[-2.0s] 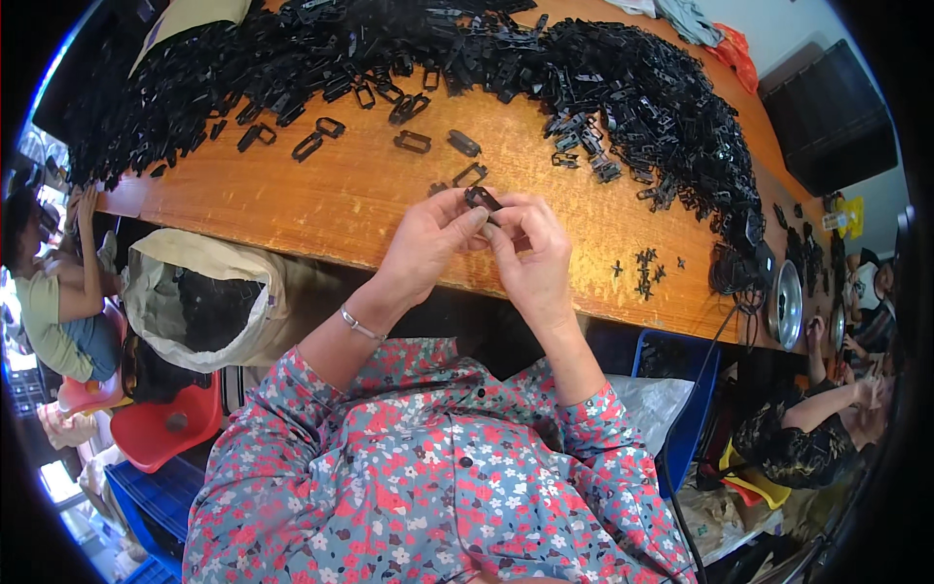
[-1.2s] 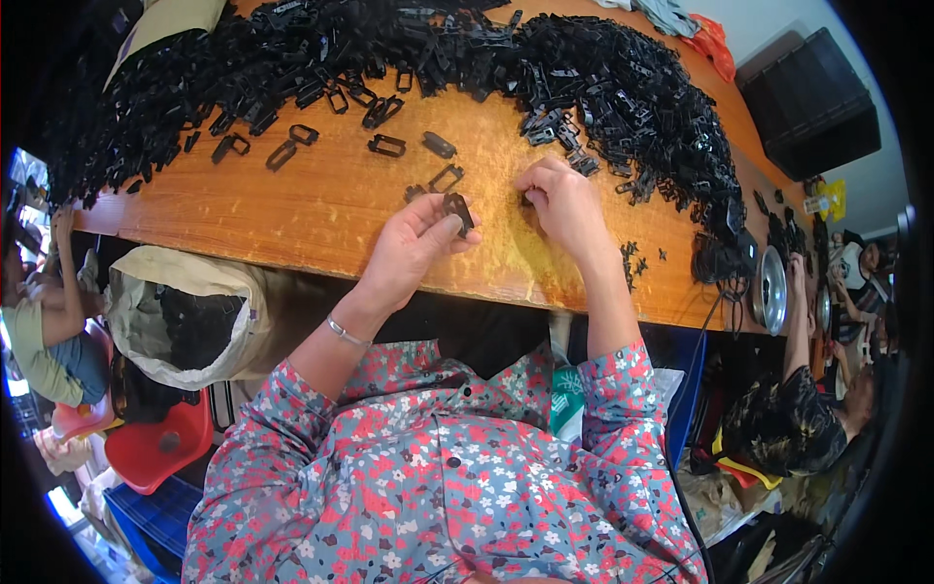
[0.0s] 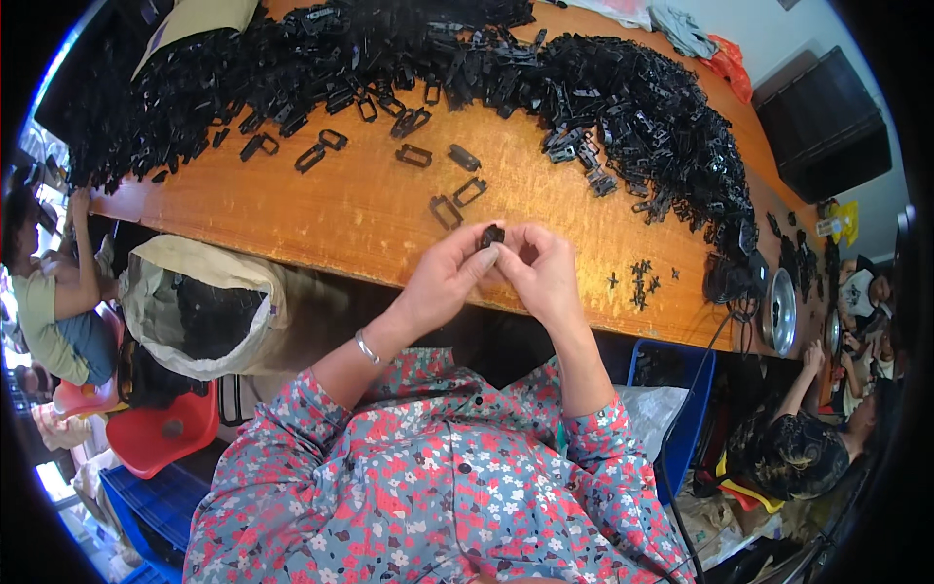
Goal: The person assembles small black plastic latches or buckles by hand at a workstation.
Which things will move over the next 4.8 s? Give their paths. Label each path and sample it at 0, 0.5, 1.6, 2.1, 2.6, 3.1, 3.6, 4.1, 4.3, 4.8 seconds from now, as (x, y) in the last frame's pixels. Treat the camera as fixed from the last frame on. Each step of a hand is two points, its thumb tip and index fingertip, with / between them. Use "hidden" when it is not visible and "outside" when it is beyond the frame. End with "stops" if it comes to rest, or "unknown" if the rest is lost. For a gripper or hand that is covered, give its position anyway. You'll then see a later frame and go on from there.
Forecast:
black plastic buckle frame: (492, 237) (519, 250) (518, 256) (526, 239) (503, 244) (491, 254) (482, 310) (419, 294) (424, 292) hidden
small black latch insert: (495, 235) (520, 249) (520, 256) (528, 239) (504, 245) (492, 254) (485, 311) (420, 295) (426, 293) hidden
black plastic latch lever: (464, 158) hidden (485, 144) (493, 175) (495, 226) (486, 244) (476, 308) (410, 288) (419, 291) hidden
left hand: (492, 253)/(501, 229) (475, 138)/(483, 116) (483, 150)/(476, 140) (494, 172)/(490, 159) (498, 252)/(503, 211) (484, 257)/(490, 228) (509, 254)/(528, 270) (410, 211)/(430, 223) (413, 221)/(432, 238) (175, 288)/(186, 295)
right hand: (497, 248)/(504, 246) (528, 243)/(512, 245) (527, 254)/(510, 253) (525, 242)/(516, 233) (483, 263)/(507, 262) (480, 268)/(488, 234) (463, 308)/(462, 288) (425, 308)/(422, 323) (425, 304)/(425, 320) (551, 173)/(551, 164)

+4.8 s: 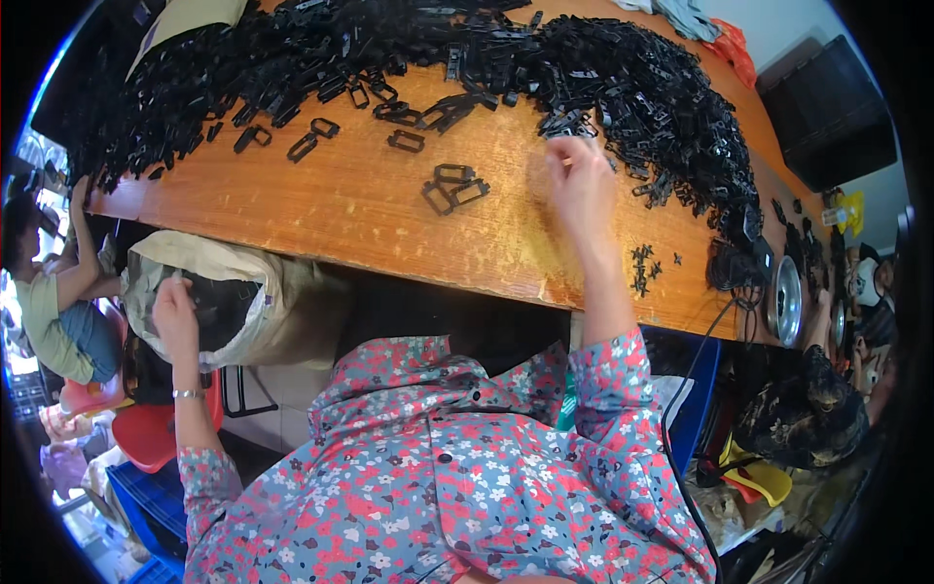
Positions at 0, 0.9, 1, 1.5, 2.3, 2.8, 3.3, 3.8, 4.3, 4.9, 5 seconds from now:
black plastic buckle frame: (438, 197) (456, 208) (460, 214) (456, 219) (451, 228) (463, 235) (489, 238) (477, 250) (496, 239) (492, 224) (485, 222)
small black latch insert: hidden (517, 179) (517, 179) (518, 182) (453, 228) (462, 235) (489, 238) (477, 250) (496, 239) (492, 225) (485, 222)
black plastic latch lever: hidden hidden hidden hidden hidden hidden hidden (468, 75) (473, 234) (459, 223) (464, 222)
left hand: (177, 279)/(188, 286) (447, 216)/(450, 205) (447, 225)/(448, 216) (442, 234)/(453, 206) (439, 236)/(448, 181) (458, 227)/(462, 215) (484, 150)/(487, 140) (468, 87)/(451, 77) (480, 234)/(476, 224) (450, 222)/(447, 210) (453, 222)/(450, 202)
right hand: (550, 156)/(550, 147) (538, 196)/(540, 188) (537, 201)/(541, 195) (531, 178)/(533, 176) (474, 224)/(482, 219) (465, 232)/(474, 229) (508, 234)/(485, 234) (495, 246)/(471, 242) (518, 242)/(489, 229) (500, 234)/(492, 217) (490, 232)/(486, 214)

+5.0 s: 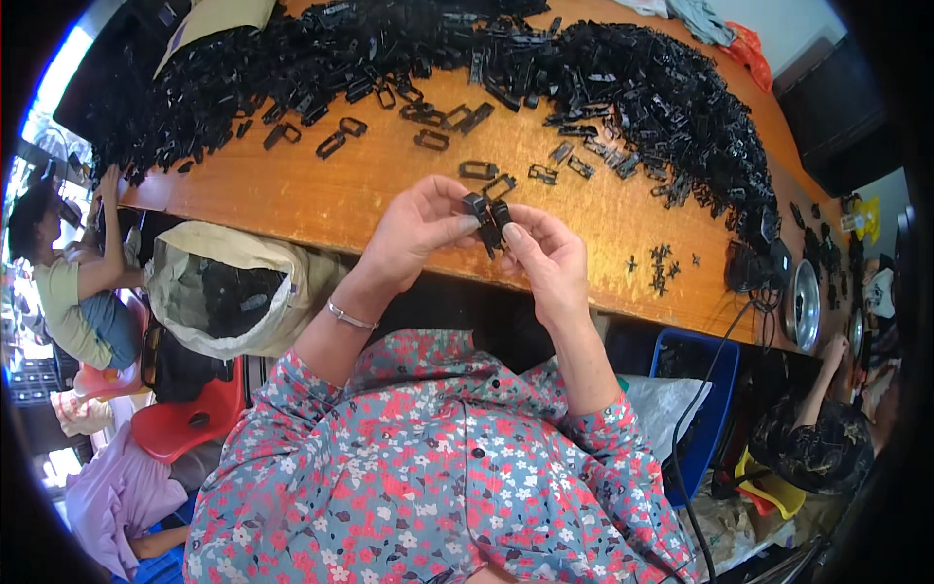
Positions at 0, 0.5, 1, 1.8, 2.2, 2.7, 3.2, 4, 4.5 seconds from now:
black plastic buckle frame: (502, 220) (488, 239) (479, 247) (429, 282) hidden hidden hidden hidden hidden
small black latch insert: (502, 220) (488, 239) (479, 247) (430, 282) hidden hidden hidden hidden hidden
black plastic latch lever: (482, 220) (481, 225) (474, 241) (426, 279) hidden hidden hidden hidden hidden
black plastic buckle frame: (499, 187) (499, 187) (499, 187) (499, 187) (499, 187) (499, 187) (506, 202) (509, 213) (539, 207)
small black latch insert: (543, 174) (543, 174) (543, 174) (543, 174) (543, 174) (542, 182) (512, 201) (509, 213) (539, 208)
left hand: (471, 220)/(468, 202) (486, 243)/(487, 204) (457, 217)/(469, 200) (404, 213)/(431, 225) (230, 238)/(248, 240) (456, 229)/(445, 202) (494, 216)/(491, 198) (501, 214)/(497, 202) (525, 206)/(529, 204)
right hand: (507, 230)/(503, 213) (476, 255)/(499, 236) (468, 258)/(467, 241) (432, 294)/(424, 289) (428, 268)/(420, 263) (555, 179)/(558, 174) (523, 192)/(525, 191) (512, 209)/(521, 205) (537, 216)/(537, 192)

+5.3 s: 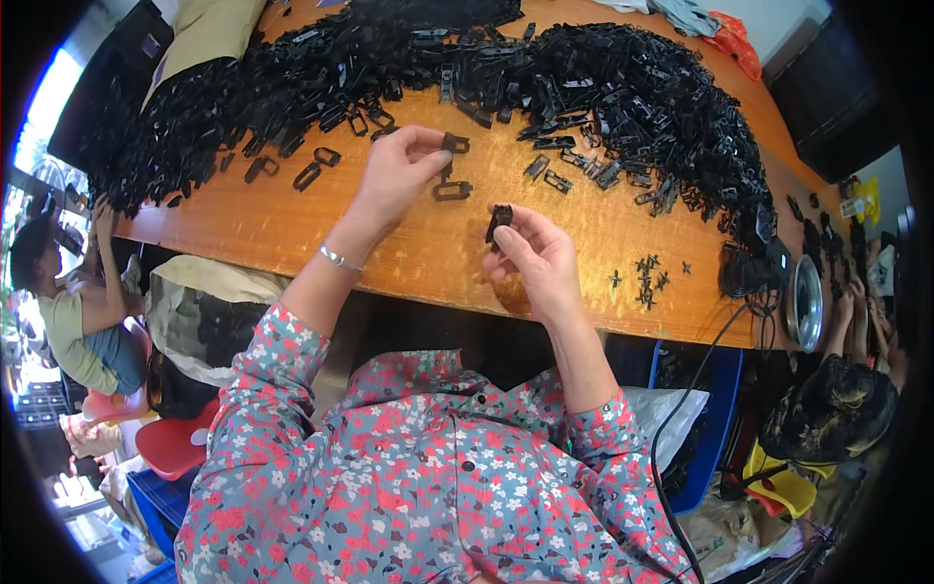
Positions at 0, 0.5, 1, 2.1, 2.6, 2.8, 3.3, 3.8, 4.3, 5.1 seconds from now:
black plastic buckle frame: (499, 225) (466, 240) (461, 256) (427, 309) (413, 312) (386, 323) hidden hidden hidden hidden
small black latch insert: (499, 225) (463, 242) (459, 257) (417, 312) (405, 315) (381, 325) hidden hidden hidden hidden
black plastic latch lever: (445, 165) (454, 219) (458, 243) (428, 306) (414, 308) (387, 320) hidden hidden hidden hidden
black plastic buckle frame: (452, 191) (452, 191) (452, 191) (452, 191) (452, 191) (452, 191) (452, 191) (464, 194) (465, 255) (503, 246)
small black latch insert: (558, 181) (558, 181) (558, 181) (558, 181) (558, 181) (558, 181) (559, 181) (524, 206) (468, 252) (505, 245)
left hand: (447, 154)/(447, 145) (457, 240)/(460, 201) (454, 248)/(451, 218) (407, 225)/(484, 247) (398, 239)/(431, 256) (372, 255)/(398, 270) (226, 286)/(223, 289) (465, 206)/(469, 176) (464, 224)/(485, 231) (486, 243)/(486, 241)
right hand: (499, 230)/(494, 212) (463, 259)/(472, 240) (451, 266)/(466, 236) (422, 309)/(422, 309) (429, 310)/(421, 307) (401, 322)/(393, 320) (574, 189)/(575, 177) (537, 207)/(539, 204) (494, 246)/(484, 243) (493, 254)/(492, 228)

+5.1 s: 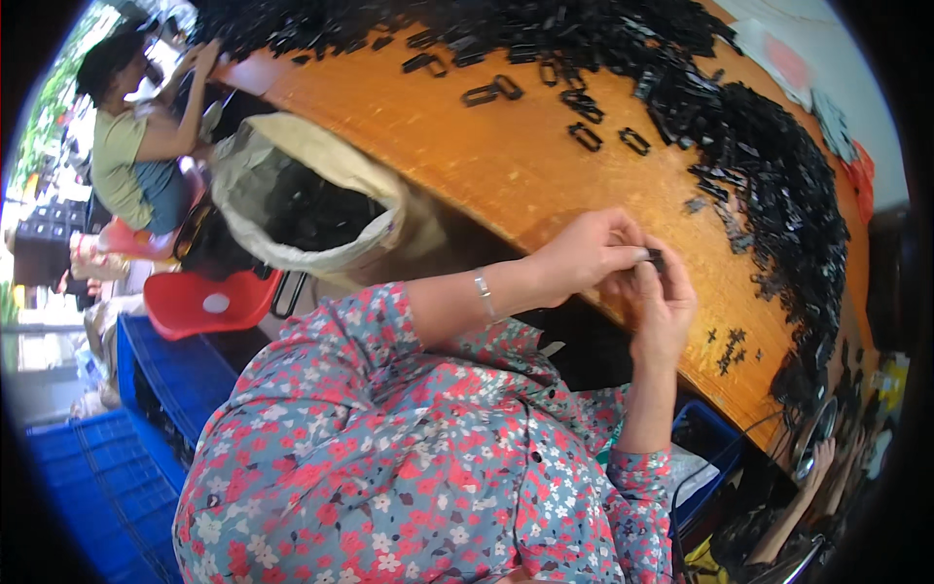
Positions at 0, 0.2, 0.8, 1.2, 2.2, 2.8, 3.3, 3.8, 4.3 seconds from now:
black plastic buckle frame: (652, 261) (649, 266) (628, 279) (612, 286) (634, 267) (593, 276) (585, 306) (556, 290) hidden
small black latch insert: (652, 261) (654, 265) (643, 280) (630, 288) (656, 280) (631, 297) (609, 310) (569, 293) hidden
black plastic latch lever: hidden hidden hidden (669, 113) (621, 252) (583, 263) (580, 302) (550, 287) hidden
left hand: (641, 251)/(639, 249) (620, 224)/(619, 214) (635, 147)/(647, 146) (651, 121)/(656, 122) (625, 275)/(643, 247) (616, 202)/(629, 212) (607, 231)/(623, 263) (558, 216)/(571, 241) (300, 174)/(295, 183)
right hand: (639, 263)/(645, 239) (661, 263)/(655, 249) (637, 273)/(622, 248) (617, 283)/(608, 259) (611, 281)/(634, 278) (578, 286)/(582, 272) (560, 301)/(562, 284) (551, 296)/(541, 296) (687, 221)/(687, 210)

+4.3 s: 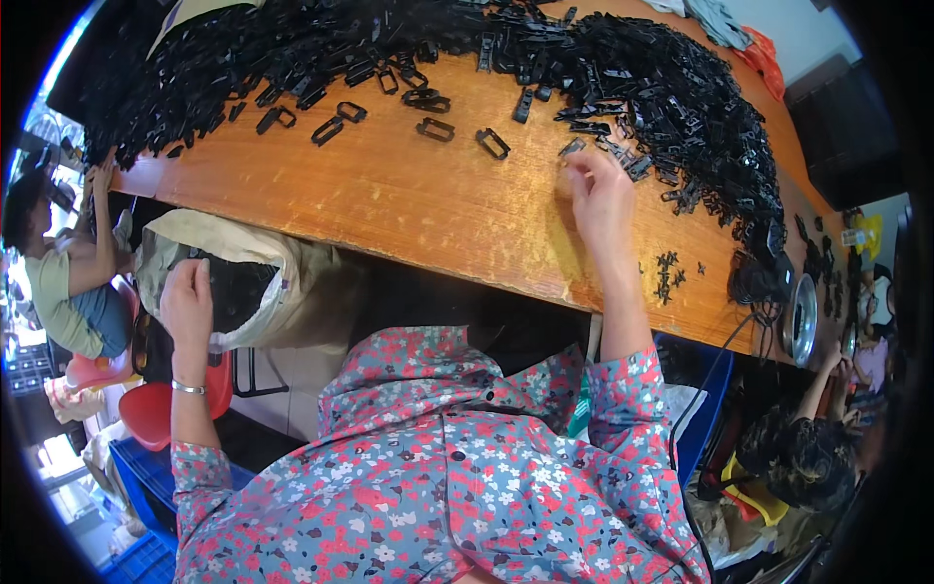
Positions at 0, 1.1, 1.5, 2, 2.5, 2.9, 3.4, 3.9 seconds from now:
black plastic buckle frame: (492, 143) (507, 186) (508, 188) (510, 205) (533, 201) (536, 191) (506, 217) (491, 219)
small black latch insert: (572, 147) (517, 192) (511, 190) (510, 205) (533, 201) (536, 191) (506, 217) (491, 219)
black plastic latch lever: (522, 105) (522, 105) (522, 105) (522, 105) (524, 107) (499, 147) (483, 202) (485, 203)
left hand: (202, 261)/(202, 270) (497, 194)/(500, 174) (497, 197)/(501, 177) (504, 188)/(501, 188) (541, 122)/(515, 101) (483, 147)/(483, 125) (480, 202)/(485, 187) (487, 198)/(493, 179)
right hand: (570, 171)/(567, 159) (529, 189)/(532, 188) (523, 185)/(531, 182) (523, 201)/(531, 200) (553, 201)/(526, 200) (553, 202)/(529, 189) (529, 226)/(503, 216) (495, 233)/(496, 215)

